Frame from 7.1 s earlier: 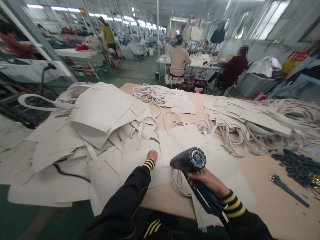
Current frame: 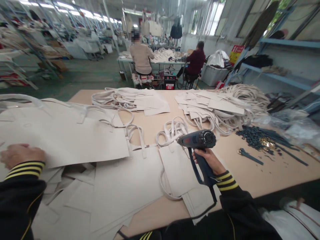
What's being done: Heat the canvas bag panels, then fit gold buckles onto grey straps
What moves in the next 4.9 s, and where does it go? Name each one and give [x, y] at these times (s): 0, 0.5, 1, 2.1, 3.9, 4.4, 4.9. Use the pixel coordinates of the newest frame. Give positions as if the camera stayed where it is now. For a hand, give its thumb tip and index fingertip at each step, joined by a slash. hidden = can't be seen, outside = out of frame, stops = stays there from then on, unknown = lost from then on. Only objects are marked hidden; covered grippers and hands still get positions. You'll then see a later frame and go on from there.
dark blue heat gun: [199, 146] [217, 143] [253, 204] [221, 150] [253, 178] [185, 144] [190, 140]
beige canvas bag panel: [181, 170] [187, 168] [195, 165] [187, 166] hidden hidden [60, 129]
right hand: [196, 150]/[194, 152] [212, 145]/[211, 149] [247, 210]/[241, 210] [214, 152]/[210, 154] [238, 173]/[234, 172] [181, 149]/[181, 153] [187, 145]/[187, 149]

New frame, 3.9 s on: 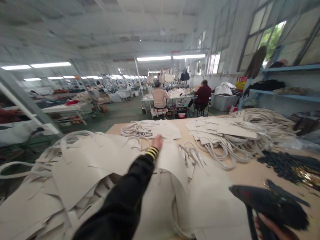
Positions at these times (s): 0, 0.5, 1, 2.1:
dark blue heat gun: [270, 208] [192, 166] [196, 162] [228, 162]
beige canvas bag panel: [213, 197] [213, 197] [213, 197] [205, 194]
right hand: [250, 200]/[248, 200] [188, 170]/[188, 175] [193, 167]/[194, 172] [223, 164]/[224, 168]

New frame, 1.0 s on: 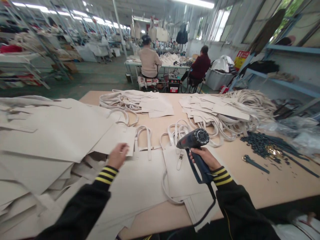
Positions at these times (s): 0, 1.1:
dark blue heat gun: [195, 144] [226, 145]
beige canvas bag panel: [184, 173] [199, 172]
left hand: [136, 152]/[137, 151] [172, 166]/[168, 164]
right hand: [192, 149]/[192, 154] [221, 146]/[220, 150]

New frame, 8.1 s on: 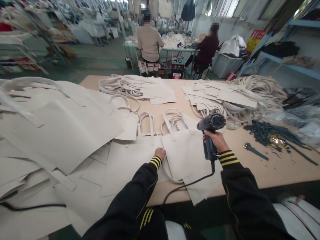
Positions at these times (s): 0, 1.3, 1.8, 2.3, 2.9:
dark blue heat gun: [210, 129] [225, 151] [199, 152] [226, 145] [225, 132]
beige canvas bag panel: [186, 155] hidden hidden [103, 124] hidden
beige canvas bag panel: hidden [196, 169] [196, 169] [200, 172] [136, 125]
right hand: [204, 133]/[205, 136] [220, 155]/[216, 156] [197, 159]/[195, 162] [223, 149]/[220, 152] [220, 133]/[217, 137]

